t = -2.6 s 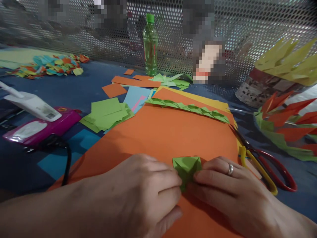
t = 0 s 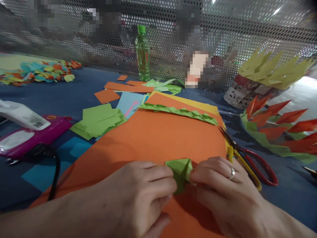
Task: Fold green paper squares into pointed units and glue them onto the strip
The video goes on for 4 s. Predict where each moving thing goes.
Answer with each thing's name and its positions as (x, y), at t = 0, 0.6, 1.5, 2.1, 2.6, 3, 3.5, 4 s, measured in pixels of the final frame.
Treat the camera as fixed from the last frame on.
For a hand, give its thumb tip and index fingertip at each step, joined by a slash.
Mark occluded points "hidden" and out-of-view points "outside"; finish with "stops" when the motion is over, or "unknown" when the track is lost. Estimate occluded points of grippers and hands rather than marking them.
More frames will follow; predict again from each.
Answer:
folded green paper unit: (180, 172) (185, 165) (185, 169) (186, 170) (185, 169) (185, 168) (186, 169) (188, 171)
left hand: (170, 204)/(167, 212) (179, 190)/(174, 191) (179, 205)/(178, 203) (184, 207)/(176, 205) (183, 211)/(178, 202) (194, 224)/(187, 196) (197, 228)/(183, 198) (195, 225)/(181, 197)
right hand: (203, 188)/(196, 200) (202, 170)/(192, 182) (201, 181)/(192, 192) (202, 186)/(197, 197) (198, 190)/(200, 202) (197, 192)/(203, 203) (210, 193)/(201, 203) (207, 193)/(208, 203)

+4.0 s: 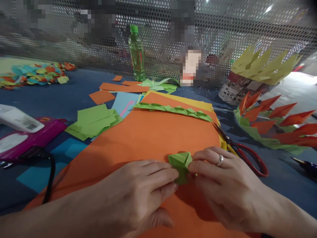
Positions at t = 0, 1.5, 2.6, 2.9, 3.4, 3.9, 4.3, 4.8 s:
left hand: (185, 214)/(175, 191) (184, 209)/(174, 193) (183, 205)/(178, 185) (182, 212)/(174, 196) (179, 210)/(173, 197) (189, 224)/(182, 194) (191, 224)/(175, 199) (190, 219)/(175, 195)
right hand: (201, 186)/(201, 195) (203, 180)/(191, 185) (190, 177)/(183, 180) (195, 176)/(185, 184) (198, 177)/(187, 185) (198, 178)/(187, 185) (200, 178)/(189, 188) (195, 185)/(192, 192)

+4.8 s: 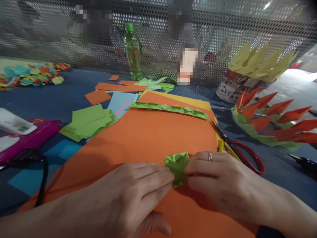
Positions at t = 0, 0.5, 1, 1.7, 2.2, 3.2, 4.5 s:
left hand: (183, 220)/(170, 195) (183, 227)/(181, 191) (187, 232)/(178, 194) (183, 225)/(178, 189) (189, 226)/(177, 195) (179, 214)/(179, 177) (180, 215)/(176, 178)
right hand: (191, 184)/(188, 191) (191, 185)/(189, 190) (207, 181)/(199, 192) (204, 184)/(197, 191) (209, 175)/(188, 175) (189, 174)/(187, 181) (193, 180)/(188, 188)

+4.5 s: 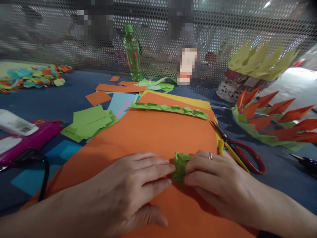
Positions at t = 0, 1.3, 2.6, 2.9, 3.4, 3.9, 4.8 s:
folded green paper unit: (181, 167) (182, 166) (185, 168) (185, 168) (186, 169) (184, 168) (185, 172)
left hand: (178, 216)/(175, 179) (178, 218)/(174, 179) (179, 236)/(177, 183) (179, 237)/(177, 183) (176, 230)/(177, 181) (174, 226)/(178, 181) (172, 211)/(177, 176)
right hand: (193, 180)/(187, 189) (194, 190)/(186, 189) (198, 187)/(202, 201) (196, 190)/(202, 202) (203, 191)/(210, 205) (198, 187)/(195, 194) (195, 168)/(199, 168)

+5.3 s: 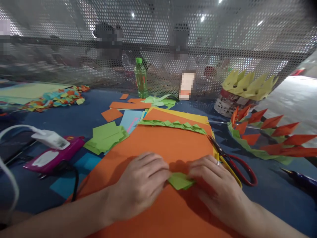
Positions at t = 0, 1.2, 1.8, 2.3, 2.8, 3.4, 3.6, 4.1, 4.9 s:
left hand: (168, 174)/(173, 179) (166, 174)/(163, 184) (166, 176)/(162, 185) (165, 176)/(162, 186) (163, 179)/(169, 177) (164, 181)/(177, 175) (166, 181)/(178, 179) (172, 174)/(172, 180) (169, 177)/(171, 190)
right hand: (196, 179)/(191, 183) (184, 176)/(194, 186) (185, 180)/(194, 183) (185, 179)/(192, 182) (187, 182)/(179, 174) (186, 181)/(181, 179) (186, 179)/(183, 182) (186, 179)/(183, 182) (189, 181)/(182, 187)

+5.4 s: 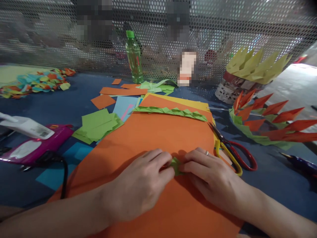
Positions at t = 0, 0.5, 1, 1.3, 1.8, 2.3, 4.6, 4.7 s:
green paper strip with pointed units: (170, 112) (170, 112) (170, 112) (170, 112) (170, 112) (170, 112) (190, 134) (190, 134)
left hand: (164, 172)/(169, 180) (165, 176)/(170, 173) (168, 175)/(170, 174) (168, 184)/(175, 179) (167, 184)/(174, 181) (165, 180)/(177, 174) (192, 147)/(189, 138) (191, 146)/(188, 137)
right hand: (192, 169)/(182, 176) (192, 173)/(178, 169) (196, 176)/(189, 180) (195, 178)/(191, 184) (192, 176)/(187, 180) (189, 174)/(183, 173) unknown

